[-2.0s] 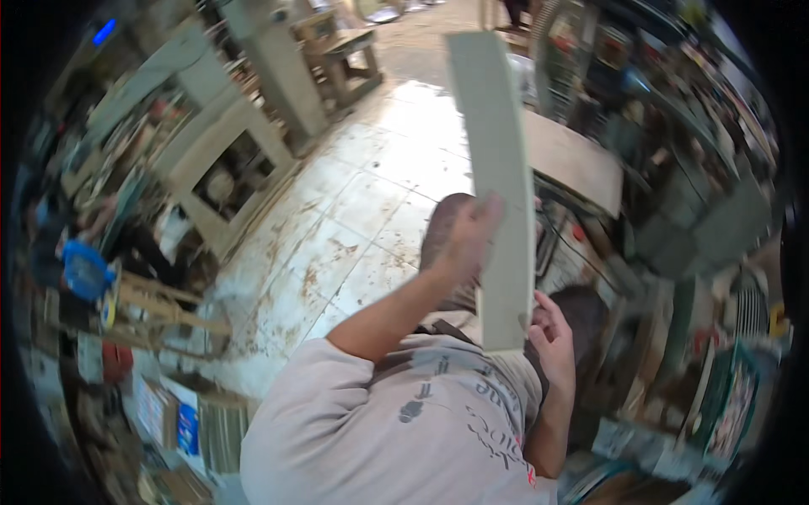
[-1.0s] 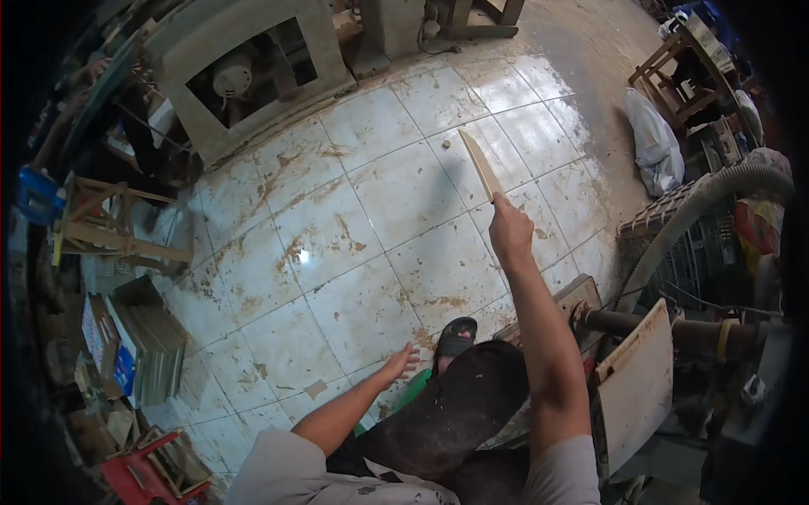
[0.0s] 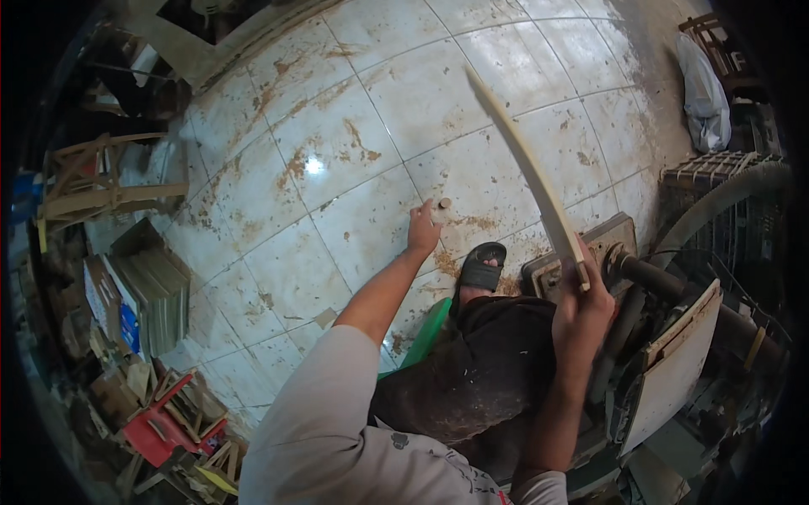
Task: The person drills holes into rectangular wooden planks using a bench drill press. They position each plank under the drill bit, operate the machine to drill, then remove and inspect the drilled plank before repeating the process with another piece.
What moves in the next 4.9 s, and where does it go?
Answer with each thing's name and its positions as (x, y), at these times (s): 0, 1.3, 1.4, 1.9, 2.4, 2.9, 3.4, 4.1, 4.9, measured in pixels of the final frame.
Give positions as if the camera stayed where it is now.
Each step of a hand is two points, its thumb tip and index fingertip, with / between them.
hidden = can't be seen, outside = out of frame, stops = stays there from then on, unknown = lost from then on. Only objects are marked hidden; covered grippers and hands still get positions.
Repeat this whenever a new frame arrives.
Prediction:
wooden drilling jig with raised edge strips: (531, 174) (562, 182) (550, 173) (477, 188) (484, 204) (367, 271) (407, 451) (488, 482) (490, 483)
small round wooden piece: (444, 203) (243, 244) (202, 266) (92, 283) (83, 275) hidden hidden hidden hidden
left hand: (442, 223)/(430, 202) (243, 238)/(247, 241) (199, 262)/(202, 262) (94, 287)/(94, 284) (80, 278)/(84, 279) (179, 263)/(184, 256) (400, 399)/(434, 356) (507, 484)/(545, 447) (507, 485)/(555, 451)
right hand: (571, 268)/(578, 235) (610, 242)/(625, 228) (608, 237)/(623, 223) (549, 237)/(563, 218) (549, 248)/(563, 231) (497, 352)/(494, 329) (487, 458)/(483, 441) outside outside

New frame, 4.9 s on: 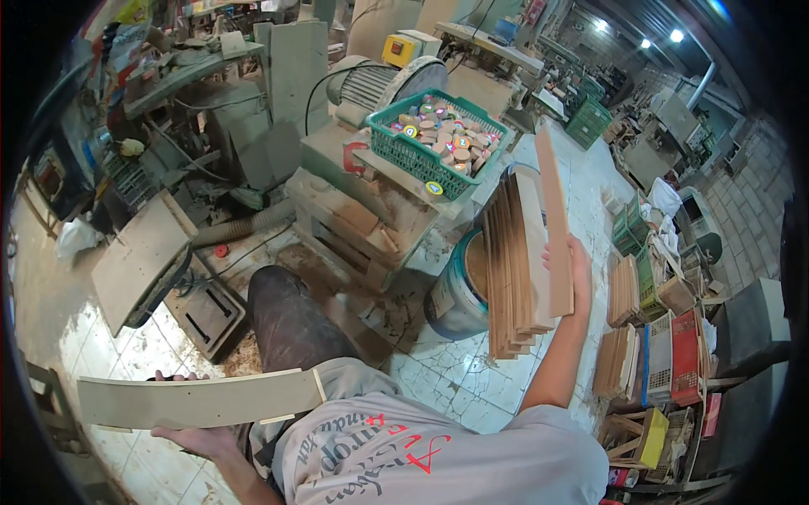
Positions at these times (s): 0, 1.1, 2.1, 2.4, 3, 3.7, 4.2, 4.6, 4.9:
wooden drilling jig with raised edge strips: (202, 404) (182, 398) (215, 419) (185, 429) (185, 429) (189, 425) (135, 441) (130, 453) (119, 453)
rectangular wooden plank: (557, 221) (292, 256) (226, 327) (209, 347) (216, 315) (208, 307) (202, 312) (157, 367) (138, 397)
left hand: (148, 427)/(156, 375) (158, 425)/(171, 368) (192, 443)/(204, 456) (203, 376)/(216, 385) (164, 497)/(162, 494) (209, 417)/(209, 408) (149, 441)/(151, 385) (146, 440)/(145, 376) (146, 433)/(147, 366)
right hand: (571, 236)/(556, 239) (345, 268)/(295, 292) (276, 360)/(258, 318) (271, 378)/(246, 338) (257, 321)/(249, 340) (256, 320)/(234, 334) (241, 315)/(238, 342) (214, 388)/(186, 355) (188, 416)/(153, 389)

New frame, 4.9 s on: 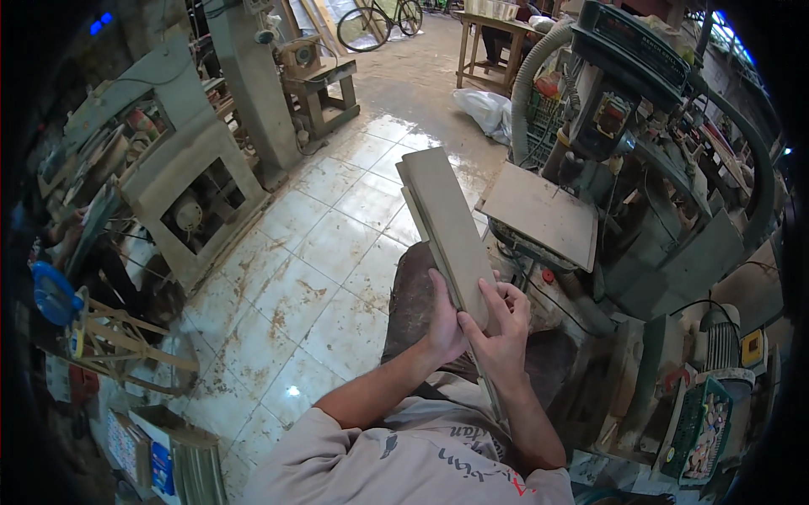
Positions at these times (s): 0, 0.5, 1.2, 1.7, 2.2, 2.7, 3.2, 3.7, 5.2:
wooden drilling jig with raised edge strips: (451, 271) (448, 273) (447, 287) (451, 290) (451, 285) (445, 283) (420, 270) (421, 251) (617, 322)
rectangular wooden plank: (464, 263) (461, 263) (438, 270) (428, 275) (416, 269) (409, 266) (401, 257) (390, 259) (591, 313)
left hand: (427, 270)/(492, 268) (427, 266)/(484, 260) (395, 239)/(450, 234) (357, 234)/(412, 219) (349, 232)/(404, 212) (334, 227)/(393, 206) (341, 231)/(402, 207) (358, 237)/(389, 224) (545, 336)/(553, 314)
right hand: (465, 321)/(485, 284) (460, 318)/(478, 281) (466, 339)/(480, 299) (480, 378)/(514, 331) (479, 381)/(510, 337) (478, 378)/(507, 336) (476, 379)/(499, 337) (492, 374)/(496, 360) (676, 296)/(627, 300)

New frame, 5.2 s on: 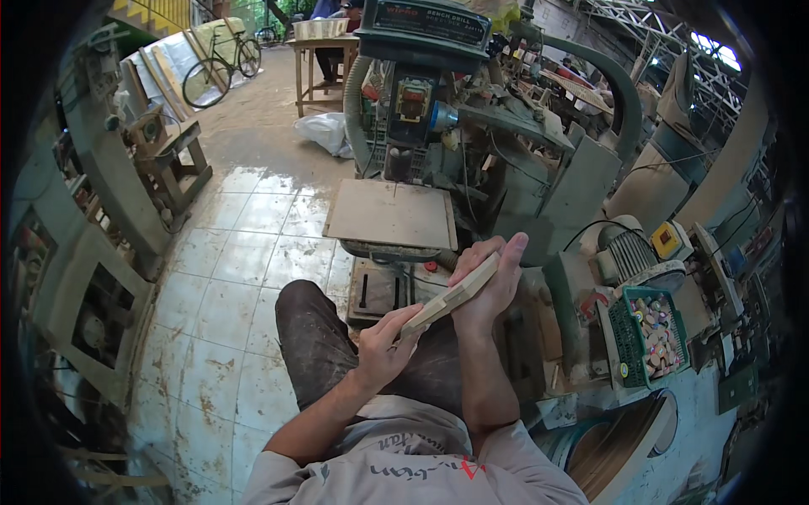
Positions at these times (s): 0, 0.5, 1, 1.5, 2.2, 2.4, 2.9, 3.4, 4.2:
wooden drilling jig with raised edge strips: (450, 299) (467, 303) (458, 303) (407, 306) (375, 321) (377, 325) (359, 296) (308, 223) (307, 261)
rectangular wooden plank: (449, 293) (465, 297) (457, 295) (405, 298) (372, 326) (374, 330) (353, 302) (327, 223) (310, 268)
left hand: (421, 329)/(417, 307) (436, 330)/(434, 306) (401, 326)/(404, 305) (388, 316)/(394, 302) (298, 320)/(293, 284) (303, 320)/(303, 294) (302, 285)/(272, 247) (330, 346)/(327, 330) (256, 303)/(274, 276)
right hand: (528, 242)/(477, 266) (559, 245)/(501, 271) (639, 257)/(595, 254) (437, 315)/(426, 299) (440, 338)/(435, 324) (442, 344)/(437, 330) (431, 339)/(425, 328) (351, 279)/(338, 270) (474, 181)/(476, 188)

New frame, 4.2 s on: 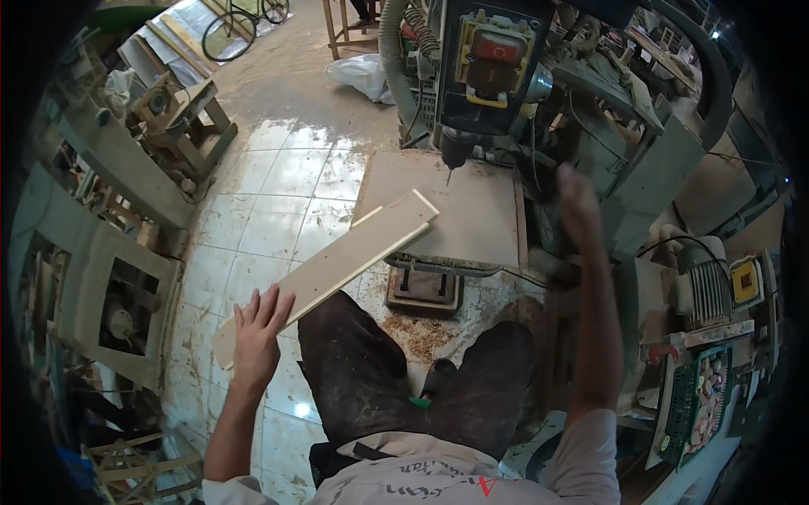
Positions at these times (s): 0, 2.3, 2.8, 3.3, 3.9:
wooden drilling jig with raised edge strips: (331, 269) (351, 238) stops
drill press feed lever with black grip: hidden hidden hidden (663, 101) (611, 207)
left hand: (269, 326)/(289, 293) (287, 288)/(323, 249) (283, 288)/(321, 249) (294, 291)/(320, 249) (283, 284)/(319, 247)

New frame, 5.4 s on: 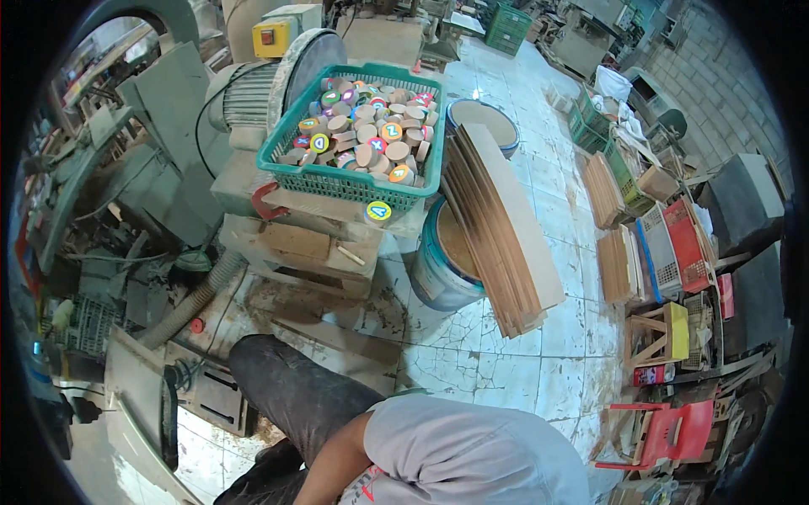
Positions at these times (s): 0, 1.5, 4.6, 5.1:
wooden drilling jig with raised edge strips: (149, 454) (167, 407) (132, 415) (133, 417)
left hand: outside/(181, 503) (196, 457)/(169, 449) (145, 426)/(130, 418) (145, 426)/(129, 419)
right hand: outside (227, 364)/(230, 361) unknown

